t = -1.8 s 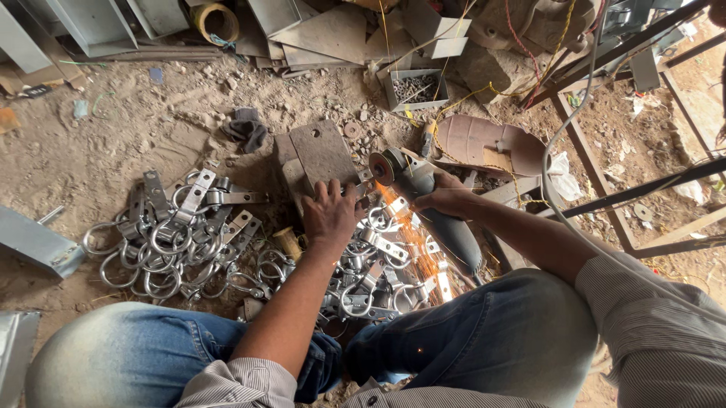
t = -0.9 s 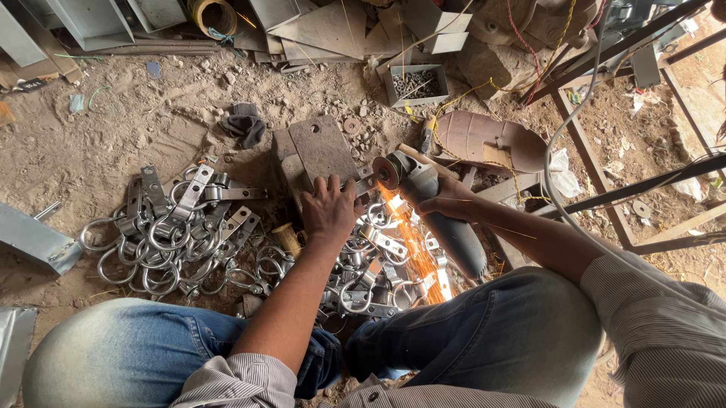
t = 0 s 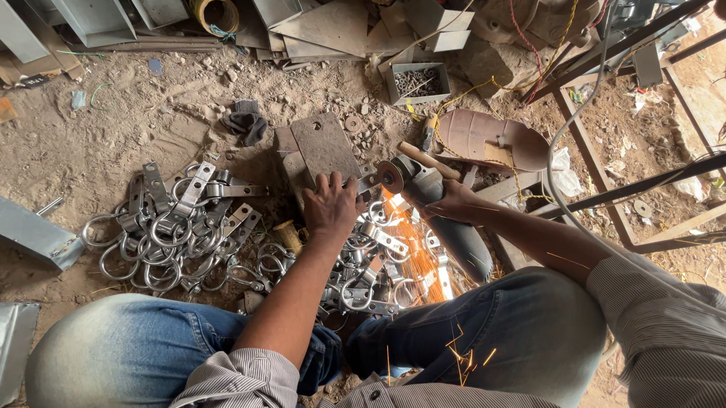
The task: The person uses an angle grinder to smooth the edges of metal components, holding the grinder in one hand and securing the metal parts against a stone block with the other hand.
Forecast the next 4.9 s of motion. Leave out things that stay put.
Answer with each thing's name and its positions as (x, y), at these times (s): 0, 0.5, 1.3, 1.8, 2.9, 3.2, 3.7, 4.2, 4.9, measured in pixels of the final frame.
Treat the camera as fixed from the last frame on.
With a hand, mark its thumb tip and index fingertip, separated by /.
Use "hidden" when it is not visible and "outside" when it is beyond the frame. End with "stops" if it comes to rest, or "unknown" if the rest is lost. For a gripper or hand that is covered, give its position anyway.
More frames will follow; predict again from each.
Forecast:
angle grinder: (439, 209) (442, 212) (438, 204) (433, 196) (440, 203) (444, 214) (478, 189) (495, 185) (501, 186)
steel bracket with ring: (364, 184) (365, 183) (364, 183) (364, 184) (365, 181) (367, 181) (253, 174) (236, 191) (236, 191)
steel bracket with ring: hidden hidden hidden hidden hidden hidden hidden (293, 306) (307, 289)
left hand: (362, 203)/(348, 181) (361, 200)/(348, 182) (361, 202)/(348, 182) (363, 205)/(348, 189) (364, 198)/(350, 183) (361, 198)/(349, 181) (251, 191)/(236, 188) (291, 247)/(287, 240) (299, 277)/(298, 270)
right hand: (425, 215)/(433, 190) (428, 219)/(434, 195) (425, 212)/(428, 182) (418, 202)/(426, 179) (425, 207)/(426, 177) (430, 219)/(440, 199) (463, 196)/(475, 174) (479, 193)/(488, 170) (482, 200)/(488, 170)

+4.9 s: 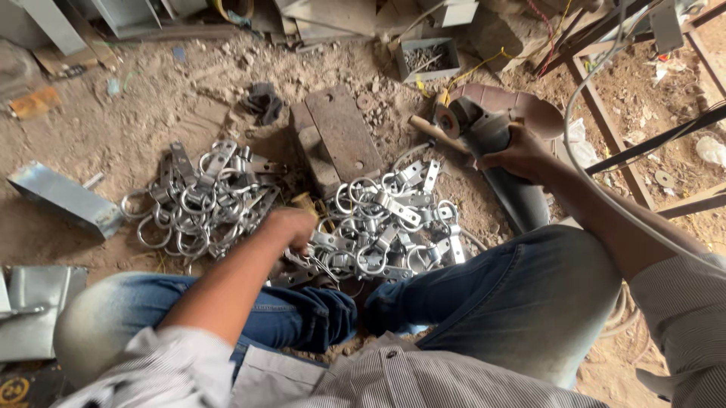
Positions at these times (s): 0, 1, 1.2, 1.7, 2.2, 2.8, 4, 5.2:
angle grinder: (500, 153) (455, 162) (443, 162) (428, 170) stops
steel bracket with ring: (310, 260) (351, 149) stops
left hand: (301, 248)/(300, 242) (350, 162)/(334, 137) (347, 161)/(331, 140) (345, 156)/(331, 141) (347, 158)/(331, 141) (348, 158)/(333, 140) stops
right hand: (480, 168)/(487, 138) (439, 169)/(448, 143) (424, 166)/(439, 136) (412, 172)/(416, 152) (413, 174)/(418, 152) (417, 171)/(422, 153) (417, 174)/(421, 158) (420, 175)/(424, 153)

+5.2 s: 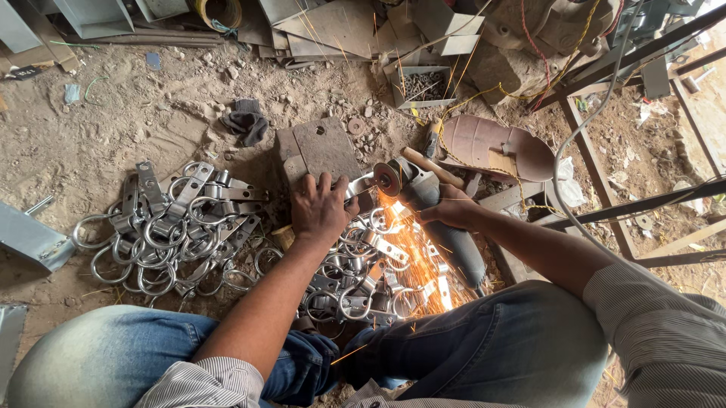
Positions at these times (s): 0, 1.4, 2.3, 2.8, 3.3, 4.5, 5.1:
right hand: (422, 219)/(425, 194) (417, 216)/(417, 187) (413, 207)/(419, 178) (413, 207)/(418, 184) (417, 209)/(415, 183) (420, 216)/(417, 180) (418, 218)/(419, 194)

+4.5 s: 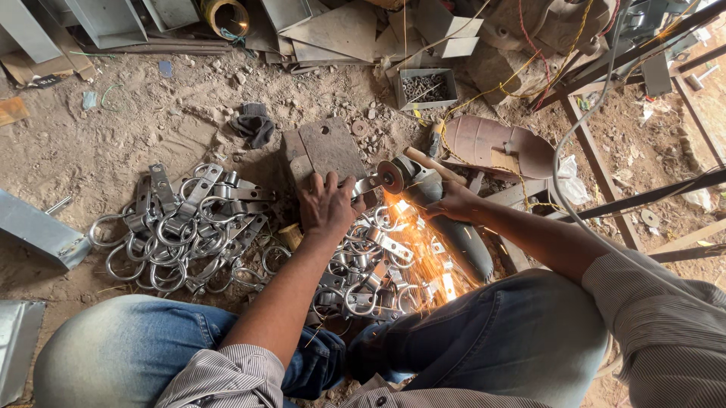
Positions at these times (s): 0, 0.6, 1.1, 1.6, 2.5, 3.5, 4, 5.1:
left hand: (362, 203)/(349, 182) (361, 201)/(349, 182) (363, 200)/(350, 181) (363, 202)/(350, 183) (343, 189)/(340, 190) (345, 188)/(338, 187) (358, 204)/(347, 181) (361, 207)/(346, 184)
right hand: (426, 213)/(423, 177) (424, 215)/(425, 192) (427, 217)/(427, 194) (423, 204)/(426, 179) (419, 202)/(425, 185) (424, 204)/(426, 185) (427, 210)/(428, 188) (425, 221)/(428, 200)

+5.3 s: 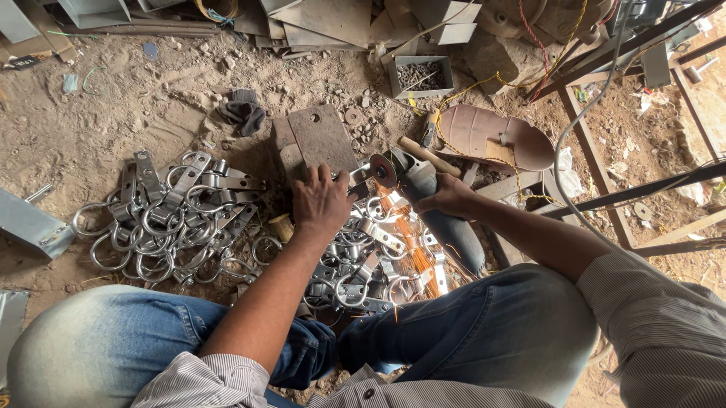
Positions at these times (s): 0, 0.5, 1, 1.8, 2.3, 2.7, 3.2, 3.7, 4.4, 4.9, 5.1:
right hand: (418, 210)/(423, 188) (417, 209)/(422, 185) (418, 208)/(431, 178) (418, 207)/(421, 178) (413, 196)/(421, 172) (416, 200)/(417, 172) (415, 198)/(419, 173) (418, 197)/(419, 173) (417, 201)/(413, 171) (418, 205)/(415, 164) (421, 208)/(415, 174)

